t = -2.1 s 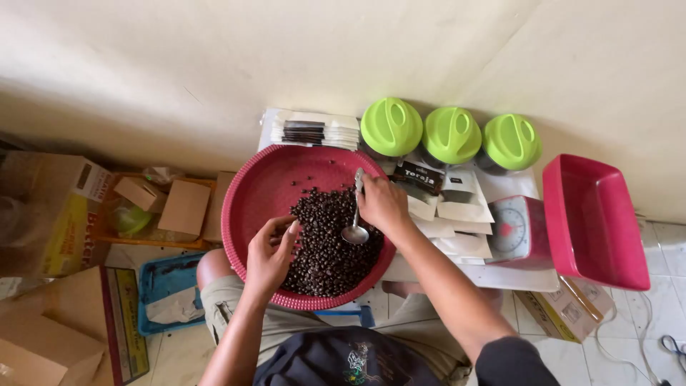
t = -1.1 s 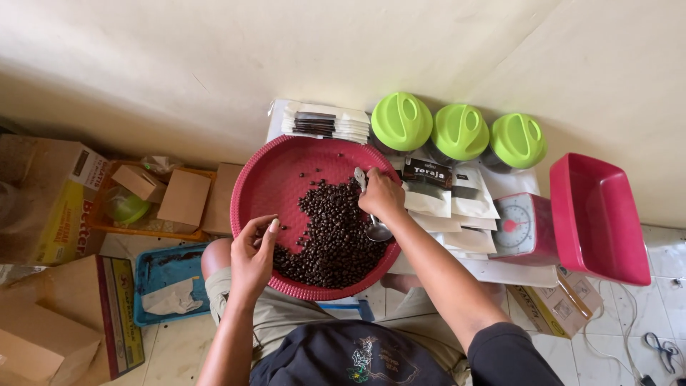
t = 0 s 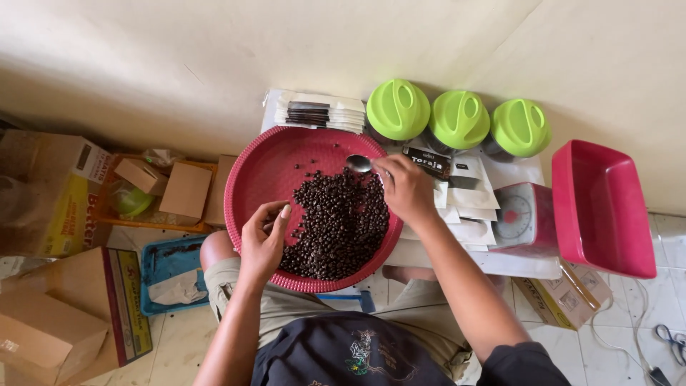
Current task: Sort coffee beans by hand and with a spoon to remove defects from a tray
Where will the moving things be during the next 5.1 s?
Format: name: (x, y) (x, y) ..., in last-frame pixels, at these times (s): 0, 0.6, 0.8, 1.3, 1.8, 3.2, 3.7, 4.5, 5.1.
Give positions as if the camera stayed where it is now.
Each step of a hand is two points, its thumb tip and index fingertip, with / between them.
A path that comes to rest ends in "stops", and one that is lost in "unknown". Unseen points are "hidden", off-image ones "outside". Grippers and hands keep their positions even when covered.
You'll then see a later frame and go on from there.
metal spoon: (371, 168) (357, 177) (344, 156) (352, 162) (371, 182) (370, 203) (340, 195) (290, 210) (289, 209)
left hand: (289, 210)/(289, 203) (290, 206)/(291, 200) (290, 207)/(293, 200) (277, 207)/(278, 200) (271, 210)/(274, 203) (263, 213)/(266, 207) (276, 208)/(277, 202) (251, 213)/(254, 205) (247, 211)/(250, 205)
right hand: (382, 168)/(374, 164) (370, 186)/(362, 184) (354, 168)/(346, 166) (366, 177)/(355, 174) (392, 192)/(377, 194) (379, 205)/(376, 207) (353, 199)/(349, 199) (315, 218)/(307, 220) (311, 214)/(304, 217)

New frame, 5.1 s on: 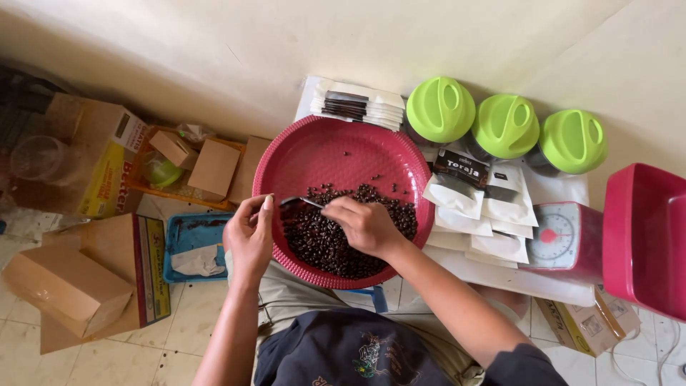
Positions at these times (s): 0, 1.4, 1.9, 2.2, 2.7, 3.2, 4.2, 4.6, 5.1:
metal spoon: (311, 203) (388, 236) (396, 226) (400, 225) (401, 223) (403, 222) (405, 215) (404, 219) (412, 219)
left hand: (269, 202)/(272, 196) (358, 219)/(338, 197) (339, 212)/(336, 193) (342, 204)/(342, 186) (342, 205)/(347, 189) (341, 203)/(346, 189) (341, 203)/(347, 190) (342, 204)/(350, 192) (354, 204)/(363, 193)
right hand: (333, 210)/(325, 212) (400, 239)/(394, 239) (420, 222)/(407, 225) (424, 222)/(410, 227) (427, 219)/(413, 223) (428, 217)/(414, 222) (437, 215)/(423, 219) (436, 214)/(421, 218) (446, 217)/(431, 222)

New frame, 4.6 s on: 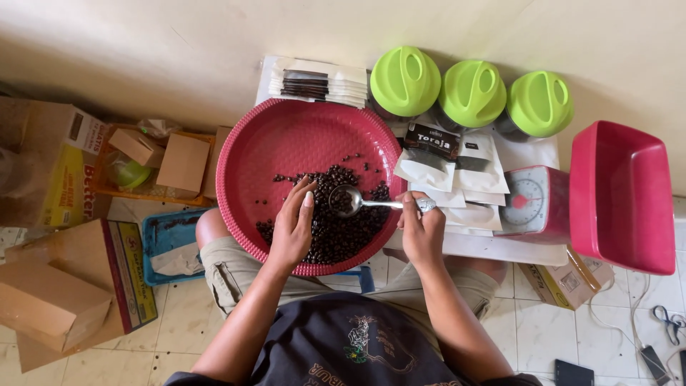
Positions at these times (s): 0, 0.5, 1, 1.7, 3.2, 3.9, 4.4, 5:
metal spoon: (377, 204) (385, 204) (450, 201) (664, 232) (360, 224) (379, 210) stops
spoonful of coffee beans: (342, 200) (350, 196) (407, 181) (623, 200) (604, 212) stops
left hand: (311, 195)/(319, 181) (322, 195)/(332, 181) (339, 198)/(345, 183) (338, 191)/(340, 178) (327, 205)/(317, 181) (313, 198)/(307, 171) (312, 199)/(316, 179) (311, 197)/(319, 180)
right hand: (409, 196)/(395, 201) (419, 198)/(405, 204) (497, 200)/(481, 203) outside (378, 221)/(367, 226) (405, 207)/(394, 213) stops

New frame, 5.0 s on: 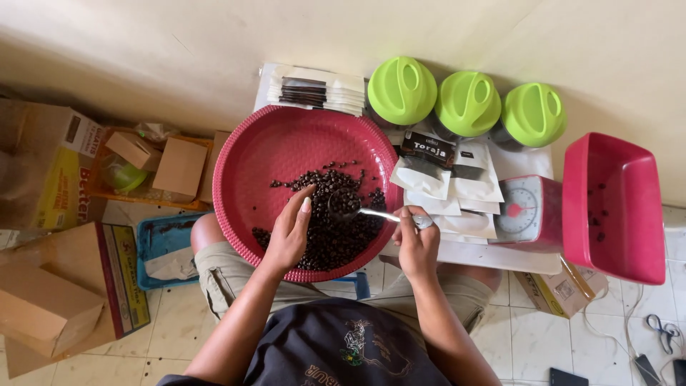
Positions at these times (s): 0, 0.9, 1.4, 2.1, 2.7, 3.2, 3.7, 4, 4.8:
metal spoon: (376, 213) (380, 211) (380, 211) (377, 213) (377, 212) (380, 211) (382, 212) (377, 214) (394, 212)
spoonful of coffee beans: hidden hidden hidden hidden (345, 204) (348, 202) (350, 205) (343, 208) (360, 203)
right hand: (403, 212)/(392, 218) (410, 210)/(398, 216) (412, 209)/(400, 216) (408, 209)/(396, 216) (408, 211)/(396, 217) (411, 209)/(400, 216) (415, 210)/(403, 216) (408, 211)/(396, 217) (429, 209)/(417, 217)

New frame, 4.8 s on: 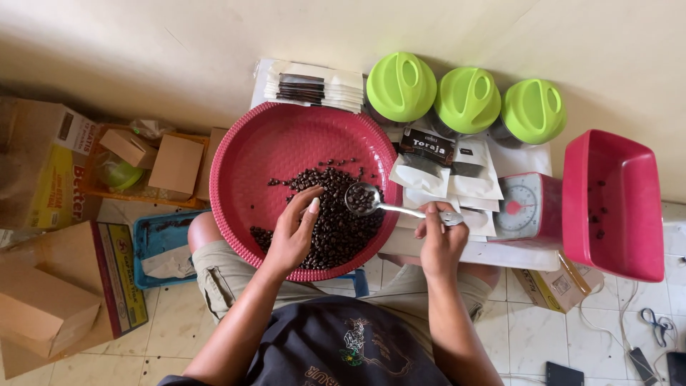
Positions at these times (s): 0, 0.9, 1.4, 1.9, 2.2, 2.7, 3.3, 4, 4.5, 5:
metal spoon: (396, 208) (667, 243) (648, 209) (377, 184) (381, 198) (361, 226) (380, 211) (386, 207) stops
spoonful of coffee beans: (360, 198) (639, 197) (600, 218) stops
left hand: (315, 202)/(325, 190) (341, 203)/(345, 188) (324, 199)/(330, 186) (298, 200)/(288, 188) (315, 202)/(300, 187) (321, 203)/(316, 182) (308, 192)/(309, 173) (306, 196)/(310, 179) stops
right hand: (431, 205)/(418, 213) outside (666, 256)/(662, 249) (395, 194)/(385, 189) (396, 210)/(387, 210) (379, 221)/(369, 226) (404, 208)/(393, 215) (416, 207)/(405, 214) stops

